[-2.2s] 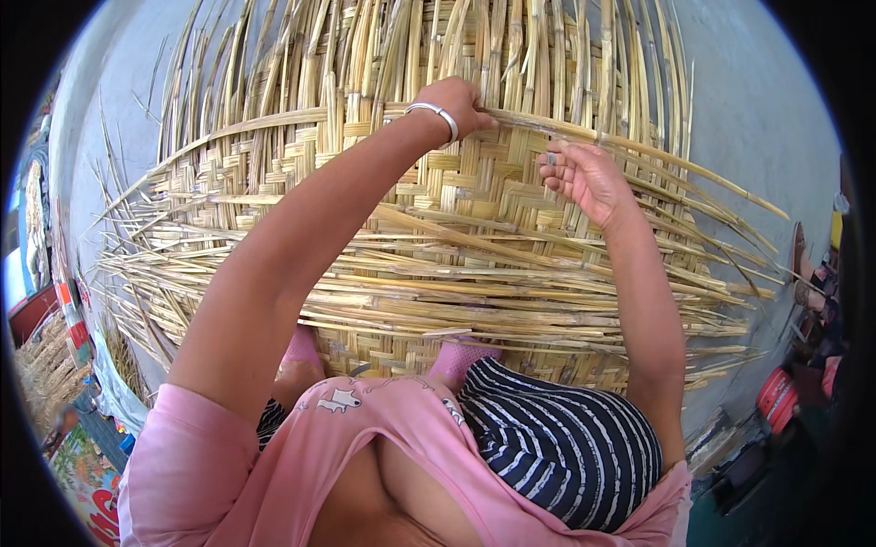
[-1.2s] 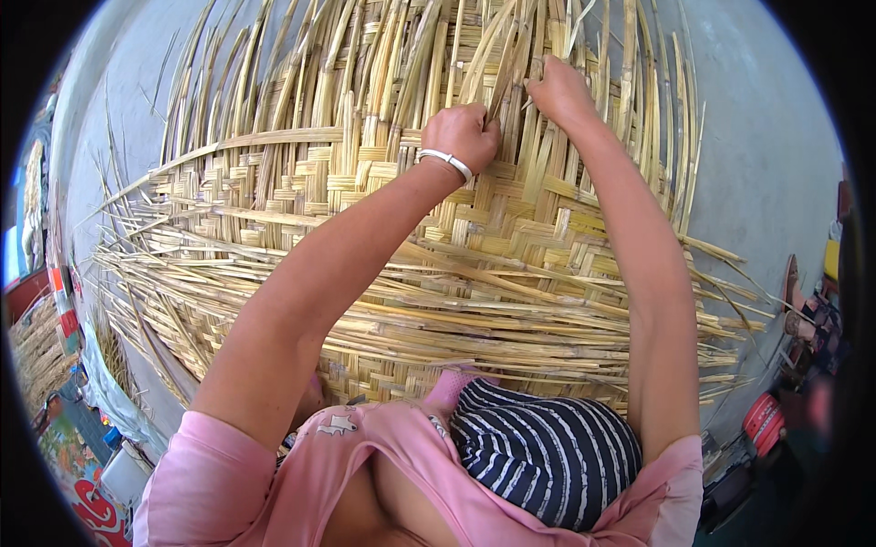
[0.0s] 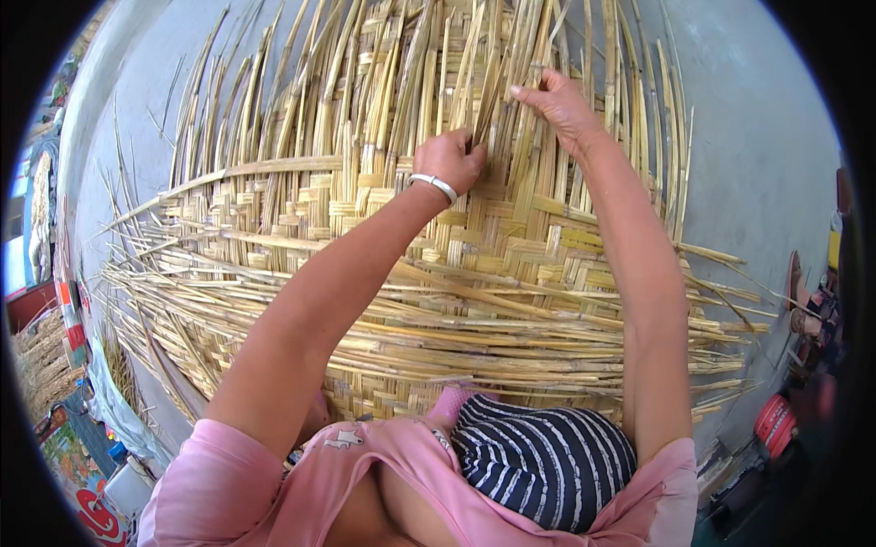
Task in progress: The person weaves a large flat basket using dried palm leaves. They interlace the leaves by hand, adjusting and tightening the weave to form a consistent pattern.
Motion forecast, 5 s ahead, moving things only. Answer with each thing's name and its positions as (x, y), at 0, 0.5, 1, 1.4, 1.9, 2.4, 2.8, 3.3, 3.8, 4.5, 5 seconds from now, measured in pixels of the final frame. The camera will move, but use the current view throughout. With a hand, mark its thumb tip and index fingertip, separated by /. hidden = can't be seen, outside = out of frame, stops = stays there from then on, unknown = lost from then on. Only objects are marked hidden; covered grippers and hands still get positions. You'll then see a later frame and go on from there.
long flat tan reed strip: (479, 137) (484, 156) (481, 161) (479, 164) (470, 166) (460, 173) (456, 169) (370, 167) (366, 169) (337, 162) (331, 157)
left hand: (484, 150)/(466, 154) (473, 169)/(473, 162) (478, 171)/(471, 161) (479, 174)/(475, 164) (472, 189)/(463, 148) (469, 199)/(463, 162) (468, 200)/(460, 161) (336, 158)/(321, 147) (337, 168)/(323, 168) (321, 179)/(317, 153) (209, 167)/(219, 163)
right hand: (509, 89)/(514, 79) (577, 94)/(571, 87) (583, 130)/(579, 118) (594, 185)/(593, 173) (579, 183)/(583, 170) (551, 178)/(574, 182) (555, 182)/(568, 177) (464, 210)/(461, 173) (460, 212)/(460, 175) (478, 222)/(472, 172) (488, 231)/(484, 173)

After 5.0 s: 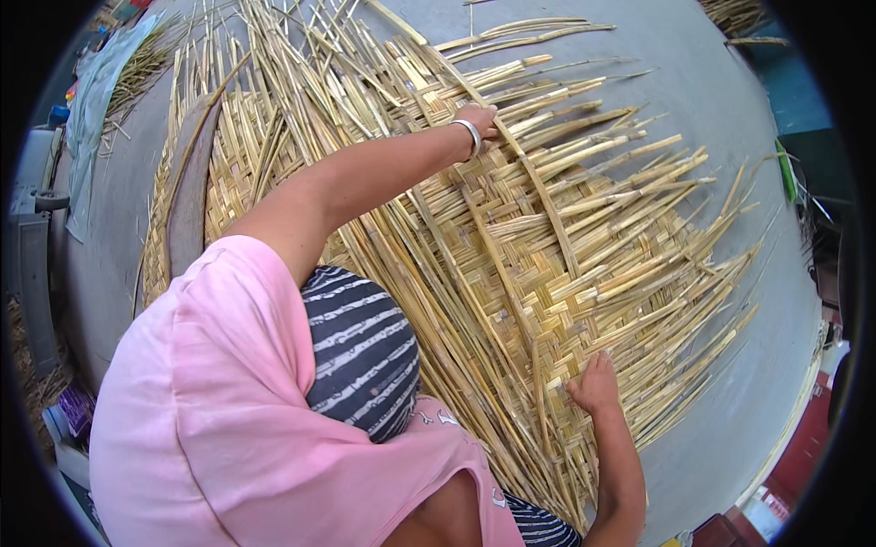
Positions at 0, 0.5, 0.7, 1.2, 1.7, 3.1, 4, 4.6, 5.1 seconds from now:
long flat tan reed strip: (564, 246) (569, 250) (562, 248) (554, 230) hidden (607, 313) (586, 261) (578, 232) (572, 238)
left hand: (494, 107)/(497, 113) (484, 84)/(484, 84) (437, 42)/(440, 44) outside unknown

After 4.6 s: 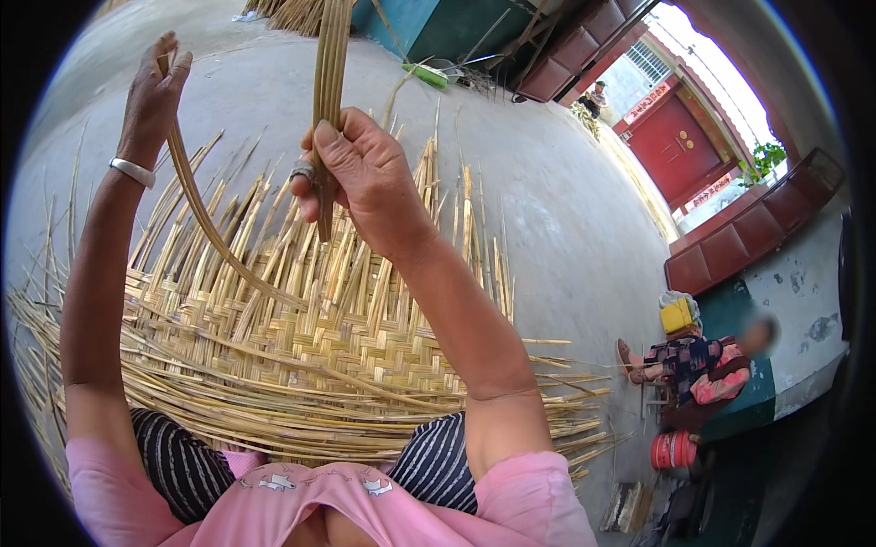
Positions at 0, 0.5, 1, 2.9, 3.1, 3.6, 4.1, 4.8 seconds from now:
pale tapering reed piece: (335, 21) (188, 259) (223, 245) (223, 245) (194, 270) (156, 260) (229, 337) (229, 337)
right hand: (323, 130)/(307, 151) (281, 320)/(282, 323) (419, 143)/(415, 106) (347, 294)/(346, 265) (327, 351)/(321, 330) (310, 355)/(309, 349) (335, 350)/(336, 339) (300, 311)/(312, 310)

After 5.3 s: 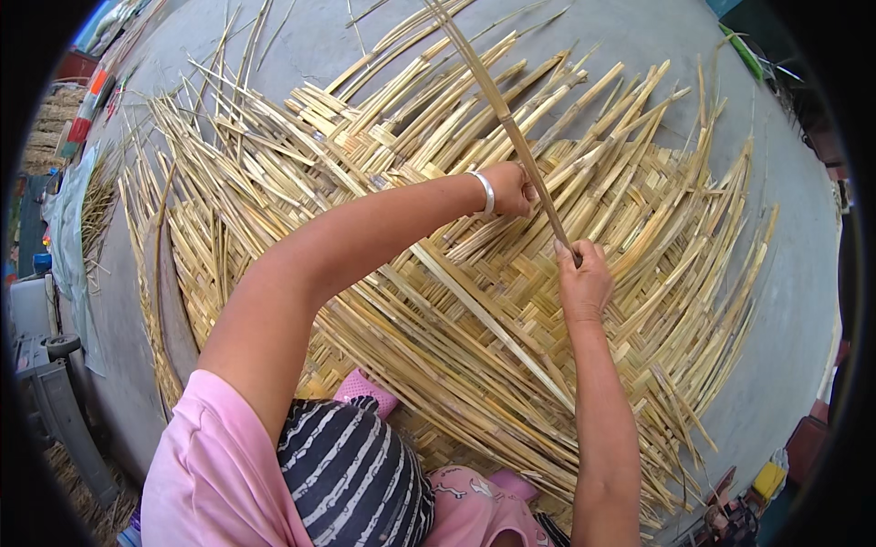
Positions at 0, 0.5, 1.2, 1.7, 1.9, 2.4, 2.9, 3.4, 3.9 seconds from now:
long flat tan reed strip: (547, 205) (576, 206) (614, 218) (616, 226) (616, 222) (607, 229) (614, 179) (509, 180) (494, 193)
left hand: (532, 215)/(525, 204) (519, 202)/(515, 189) (570, 201)/(554, 165) (599, 203)/(580, 186) (601, 209)/(584, 194) (603, 166)/(603, 196) (608, 209)/(605, 205) (502, 153)/(498, 151) (459, 150)/(455, 152)
right hand: (559, 245)/(572, 255) (570, 245)/(580, 257) (585, 248)/(593, 269) (584, 253)/(592, 276) (582, 251)/(589, 274) (578, 252)/(584, 272) (569, 254)/(577, 258) (560, 251)/(565, 250) (575, 287)/(570, 255)

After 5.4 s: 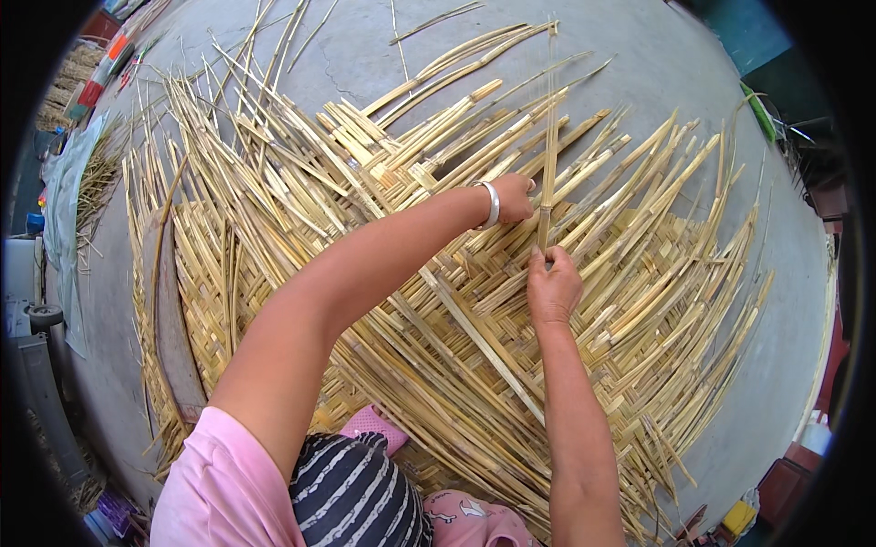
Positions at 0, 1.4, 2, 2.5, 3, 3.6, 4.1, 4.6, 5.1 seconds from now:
long flat tan reed strip: (545, 222) (572, 240) (574, 242) (570, 240) (525, 217) (480, 200) (473, 205) (467, 199) (451, 183)
left hand: (528, 209)/(531, 194) (529, 231)/(526, 214) (534, 247)/(529, 228) (528, 239)/(530, 223) (536, 204)/(546, 184) (467, 182)/(473, 176) (454, 186)/(456, 180) (403, 132)/(412, 140) (419, 126)/(433, 141)
right hand: (535, 250)/(544, 260) (550, 258)/(557, 270) (551, 257)/(556, 271) (549, 255)/(554, 268) (526, 260)/(533, 253) (526, 258)/(532, 250) (523, 264)/(527, 253) (531, 249)/(537, 232) (473, 215)/(486, 214)

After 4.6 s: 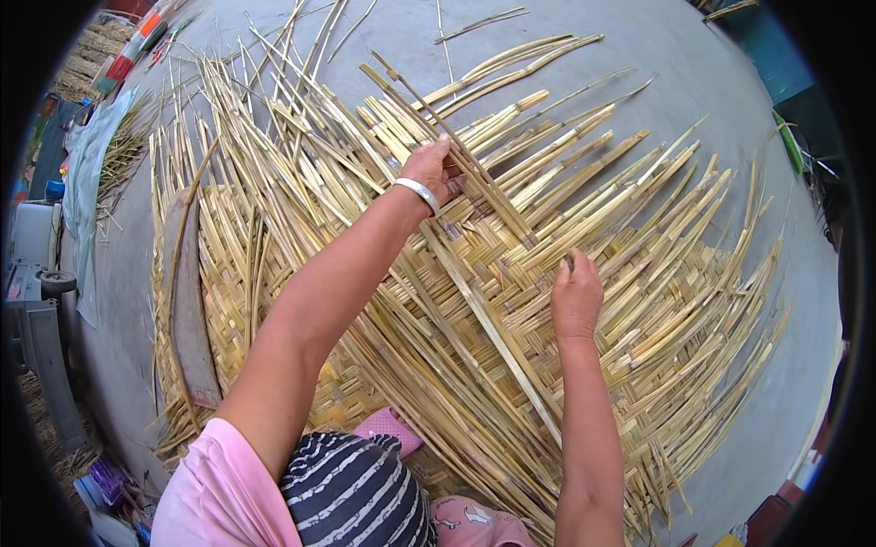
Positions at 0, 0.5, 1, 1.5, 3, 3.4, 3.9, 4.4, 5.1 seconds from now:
long flat tan reed strip: (504, 209) (489, 192) (508, 188) (527, 184) (520, 189) (525, 191) (542, 192) (566, 200) (536, 209)
left hand: (444, 135)/(453, 144) (461, 130)/(474, 147) (489, 127)/(499, 147) (519, 187)/(517, 174) (494, 191)/(488, 176) (500, 184)/(511, 163) (535, 189)/(530, 189) (550, 210)/(540, 196) (541, 173)/(547, 167)
right hand: (563, 265)/(571, 249) (510, 227)/(522, 226) (520, 219)/(530, 223) (526, 217)/(535, 224) (525, 219)/(532, 220) (527, 221)/(533, 222) (534, 220)/(541, 224) (543, 224)/(551, 233) (527, 227)/(534, 219)

